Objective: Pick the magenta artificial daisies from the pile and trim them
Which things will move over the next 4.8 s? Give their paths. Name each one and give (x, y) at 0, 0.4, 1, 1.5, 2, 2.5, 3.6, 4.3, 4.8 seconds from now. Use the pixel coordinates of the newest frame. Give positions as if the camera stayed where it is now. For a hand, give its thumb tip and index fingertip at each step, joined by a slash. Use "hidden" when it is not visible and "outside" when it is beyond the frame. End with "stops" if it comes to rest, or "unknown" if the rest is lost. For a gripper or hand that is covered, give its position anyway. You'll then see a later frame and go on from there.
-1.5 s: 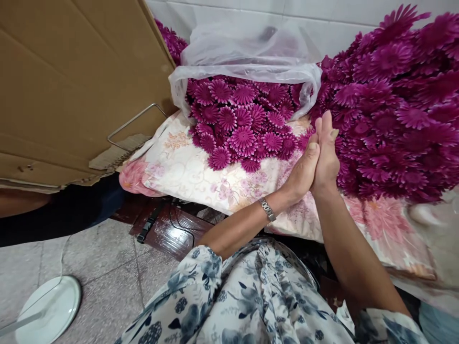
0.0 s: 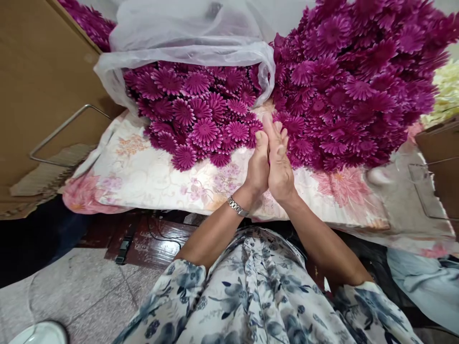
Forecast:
stack of magenta daisy petal layers: hidden hidden hidden (263, 164) (270, 163) (268, 168) (270, 183) (264, 180) (269, 185)
right hand: (277, 147)/(261, 111) (274, 143)/(263, 113) (282, 142)/(267, 114) (280, 148)/(271, 141) (269, 172)/(268, 165) (271, 173)/(272, 167) (276, 182)/(276, 184) (299, 172)/(299, 174) (274, 185)/(274, 182)

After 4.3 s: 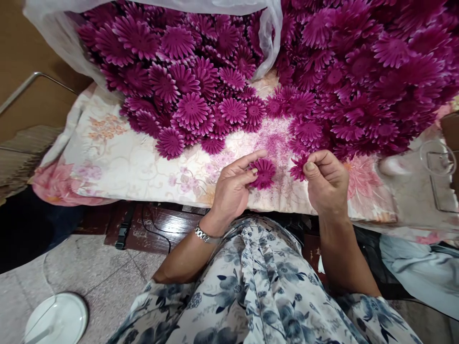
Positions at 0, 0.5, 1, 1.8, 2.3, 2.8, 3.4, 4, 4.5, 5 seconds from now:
stack of magenta daisy petal layers: (263, 173) (269, 179) (273, 179) (273, 176) (275, 177) (267, 172) (263, 170) (267, 166) (271, 166) (280, 177)
left hand: (263, 175)/(267, 153) (276, 173)/(282, 159) (278, 175)/(279, 163) (282, 177)/(281, 161) (276, 176)/(274, 161) (261, 162)/(265, 162) (259, 160)/(269, 160) (264, 160)/(271, 158) (264, 160)/(271, 158) (284, 167)/(289, 161)
right hand: (306, 163)/(305, 165) (274, 179)/(275, 175) (282, 175)/(279, 178) (277, 176)/(277, 176) (318, 159)/(319, 153) (400, 159)/(433, 142) (389, 163)/(430, 130) (270, 191)/(261, 170) (266, 202)/(258, 184) (282, 175)/(282, 172)

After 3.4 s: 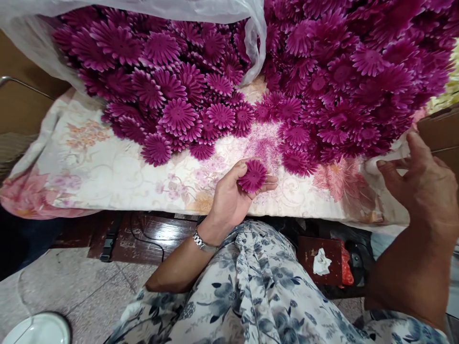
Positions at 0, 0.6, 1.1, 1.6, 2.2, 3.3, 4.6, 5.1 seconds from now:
stack of magenta daisy petal layers: (252, 176) (257, 171) (260, 172) (269, 183) (273, 169) (269, 180) stops
left hand: (248, 166)/(258, 165) (254, 165)/(260, 163) (253, 165)/(261, 164) (273, 173)/(278, 166) (262, 163)/(270, 159) (274, 183)/(268, 164) (271, 179)/(269, 167) (266, 178)/(262, 166)
right hand: (375, 165)/(410, 134) (260, 197)/(250, 176) (256, 208)/(247, 191) (272, 181)/(272, 177) (285, 160)/(280, 165) (275, 175)/(274, 179) (269, 182)/(271, 181) (311, 157)/(316, 146)

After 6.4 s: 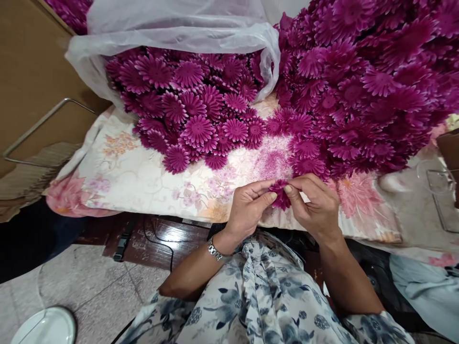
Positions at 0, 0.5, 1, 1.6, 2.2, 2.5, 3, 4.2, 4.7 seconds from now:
stack of magenta daisy petal layers: (280, 194) (277, 187) (274, 192) (275, 192) (272, 189) (274, 193) (274, 190) (276, 194) (271, 191)
left hand: (285, 194)/(279, 181) (279, 188)/(274, 177) (274, 189)/(271, 178) (277, 190)/(272, 182) (277, 190)/(273, 181) (279, 193)/(273, 184) (277, 191)/(272, 182) (279, 190)/(275, 186) (271, 187)/(266, 183)
right hand: (287, 188)/(284, 190) (287, 189)/(289, 178) (308, 170)/(308, 172) (283, 184)/(281, 186) (275, 192)/(277, 191) (279, 188)/(278, 193) (283, 188)/(284, 181) (280, 190)/(278, 190) (325, 173)/(333, 161)

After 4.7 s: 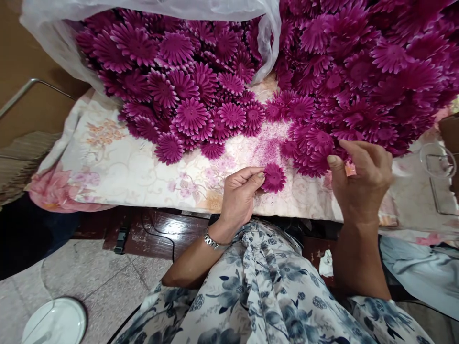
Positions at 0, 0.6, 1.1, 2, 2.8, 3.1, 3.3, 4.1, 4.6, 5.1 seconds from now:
stack of magenta daisy petal layers: (273, 178) (281, 181) (282, 185) (277, 179) (282, 175) (283, 175) (285, 176) (278, 177) stops
left hand: (272, 173)/(267, 170) (281, 176)/(275, 172) (282, 180)/(276, 177) (281, 175)/(275, 175) (282, 172)/(275, 168) (280, 172)/(273, 166) (281, 173)/(274, 166) (274, 172)/(273, 170) stops
right hand: (328, 158)/(336, 145) (289, 177)/(283, 174) (290, 177)/(287, 182) (322, 160)/(321, 163) (413, 160)/(442, 143) (402, 159)/(421, 158) (406, 148)/(424, 157) (311, 168)/(305, 189) (324, 178)/(317, 192) (281, 180)/(283, 172)

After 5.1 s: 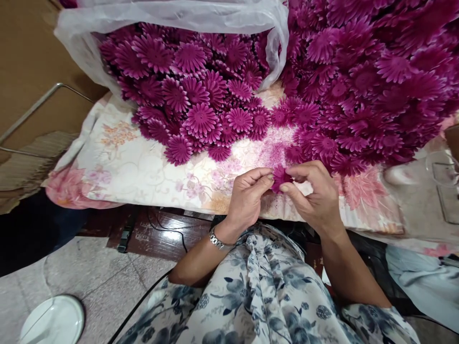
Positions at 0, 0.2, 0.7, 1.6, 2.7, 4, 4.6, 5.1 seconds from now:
stack of magenta daisy petal layers: (280, 179) (278, 184) (275, 180) (280, 178) (284, 185) (289, 186) (287, 176) (283, 187)
left hand: (280, 175)/(276, 172) (282, 179)/(279, 178) (277, 174)/(270, 174) (278, 171)/(273, 170) (288, 176)/(286, 178) (292, 180)/(289, 182) (285, 175)/(283, 177) (284, 181)/(285, 184)
right hand: (286, 184)/(288, 175) (281, 182)/(285, 183) (345, 150)/(349, 137) (354, 148)/(359, 134) (283, 186)/(283, 184) (296, 177)/(294, 182) (317, 160)/(321, 148) (291, 183)/(288, 187)

